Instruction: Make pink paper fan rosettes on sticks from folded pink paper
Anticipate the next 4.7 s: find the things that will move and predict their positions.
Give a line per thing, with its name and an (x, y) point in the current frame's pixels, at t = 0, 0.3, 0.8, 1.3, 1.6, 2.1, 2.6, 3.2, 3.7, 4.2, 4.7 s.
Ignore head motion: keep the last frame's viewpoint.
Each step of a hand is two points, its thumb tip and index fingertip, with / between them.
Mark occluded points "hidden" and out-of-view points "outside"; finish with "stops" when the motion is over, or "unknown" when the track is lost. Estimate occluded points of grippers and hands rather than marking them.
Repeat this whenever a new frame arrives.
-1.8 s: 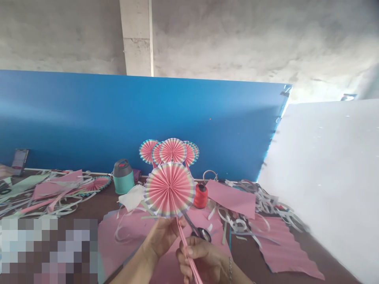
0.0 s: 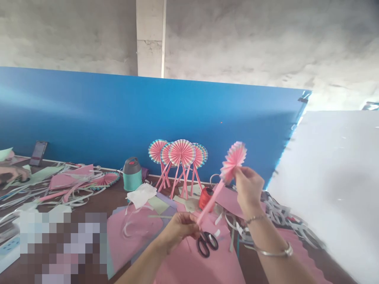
pink paper fan rosette on sticks: (233, 163) (212, 152) (199, 159) stops
black-handled scissors: (205, 240) (205, 240) (205, 240) (205, 240) (205, 240) (205, 240) (205, 240) (208, 236) (202, 233) (203, 226) (203, 229)
small pink paper sheet: (232, 202) (232, 202) (232, 202) (232, 202) (232, 202) (232, 202) (232, 202) (243, 203) (244, 206) (252, 183) (199, 212)
left hand: (201, 229)/(201, 228) (203, 232)/(204, 226) (200, 225)/(200, 224) (200, 225)/(200, 224) (200, 224)/(200, 224) (199, 224)/(200, 223) (195, 219)/(196, 218) (205, 254)/(214, 253) (197, 241)/(204, 240) (197, 228)/(200, 223) (175, 201)/(185, 209)
right hand: (237, 166)/(235, 170) (214, 155)/(213, 157) (199, 165)/(200, 166) (197, 168)/(199, 167) (199, 167)/(198, 164) (199, 167)/(200, 166) (218, 195)/(216, 195) (235, 219)/(231, 207) (238, 217)/(233, 207) (240, 211)/(232, 202) (207, 230)/(197, 223)

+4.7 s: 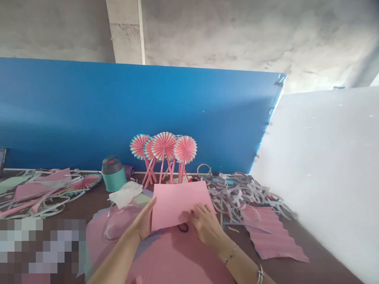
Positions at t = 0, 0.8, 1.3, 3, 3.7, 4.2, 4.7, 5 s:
black-handled scissors: (183, 227) (183, 227) (183, 227) (185, 208) (185, 203) (186, 200) hidden hidden
small pink paper sheet: (181, 204) (148, 197) (145, 200) (122, 205) stops
large pink paper sheet: (181, 258) (181, 258) (181, 258) (193, 254) (196, 254) (189, 239) (181, 225) (183, 224)
left hand: (159, 195)/(171, 202) (128, 198)/(123, 189) (130, 199)/(123, 180) (168, 241)/(186, 239) (165, 243)/(189, 244) unknown
right hand: (193, 219)/(183, 214) (186, 249)/(187, 234) outside/(185, 252) (192, 216)/(183, 215) (189, 214)/(184, 206) (193, 213)/(185, 205) (204, 198)/(195, 204) (197, 209)/(194, 211)

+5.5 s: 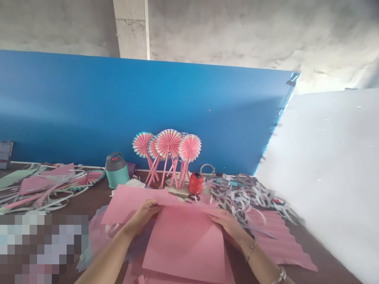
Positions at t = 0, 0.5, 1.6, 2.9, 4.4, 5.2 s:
large pink paper sheet: (186, 233) (190, 212) (185, 226) (194, 238) (194, 240) (194, 242)
left hand: (166, 207)/(168, 206) (154, 190)/(171, 194) (165, 201)/(164, 189) (178, 209)/(182, 217) (179, 214)/(180, 224) (177, 207)/(173, 220)
right hand: (210, 216)/(205, 212) (215, 207)/(212, 204) (221, 202)/(203, 214) (207, 213)/(199, 217) unknown

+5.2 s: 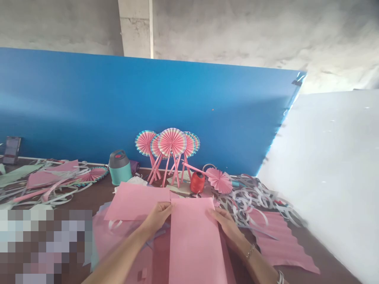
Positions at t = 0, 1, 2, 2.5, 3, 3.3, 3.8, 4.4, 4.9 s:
large pink paper sheet: (195, 241) (196, 240) (194, 243) (191, 239) (190, 235) (187, 229) (184, 220) (187, 197) (183, 190)
left hand: (179, 205)/(175, 218) (178, 203)/(173, 219) (179, 207)/(171, 221) (175, 202)/(168, 215) (171, 198)/(168, 211) (168, 195)/(167, 207) (160, 189)/(166, 197) (179, 209)/(183, 214) (176, 203)/(180, 208)
right hand: (209, 210)/(205, 214) (210, 209)/(211, 221) unknown

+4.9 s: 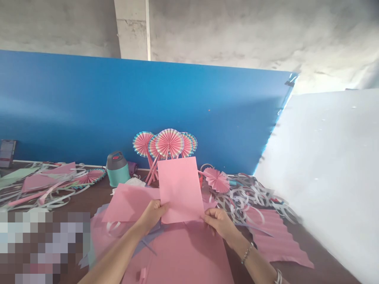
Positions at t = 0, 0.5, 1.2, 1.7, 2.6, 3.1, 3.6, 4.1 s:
black-handled scissors: hidden hidden (187, 199) (198, 219) (200, 231) (201, 224) (204, 216) (202, 215)
large pink paper sheet: (181, 190) (186, 197) (156, 176) (155, 175) (179, 195) (158, 174) (160, 175) (164, 178)
left hand: (173, 203)/(178, 207) (178, 211)/(181, 214) (157, 190)/(158, 198) (155, 190)/(157, 198) (171, 209)/(179, 211) (158, 191)/(157, 195) (159, 191)/(162, 193) (162, 193)/(166, 195)
right hand: (200, 214)/(206, 225) (203, 208)/(207, 223) (193, 204)/(186, 201) (204, 226)/(197, 218) (199, 218)/(195, 234) (204, 223)/(196, 232) (211, 218)/(197, 219) (210, 219)/(196, 218)

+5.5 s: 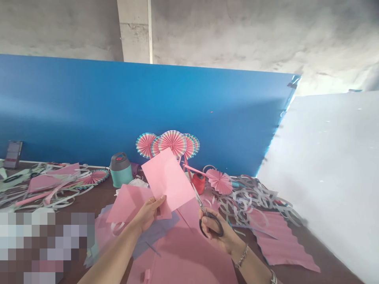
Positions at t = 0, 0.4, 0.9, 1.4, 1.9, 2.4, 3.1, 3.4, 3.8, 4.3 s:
black-handled scissors: (205, 215) (205, 215) (207, 216) (205, 217) (206, 217) (205, 215) (207, 209) stops
large pink paper sheet: (168, 180) (169, 180) (162, 178) (163, 178) (162, 178) (174, 186) stops
left hand: (166, 196)/(172, 198) (166, 196)/(170, 200) (161, 193)/(165, 192) (161, 192)/(165, 192) (161, 192)/(165, 192) (170, 200)/(176, 203) (175, 203)/(181, 210) stops
right hand: (201, 219)/(201, 220) (199, 224)/(201, 221) (208, 221)/(203, 222) (204, 223)/(200, 224) (205, 222)/(201, 223) (206, 220)/(201, 216) (208, 209)/(206, 210) stops

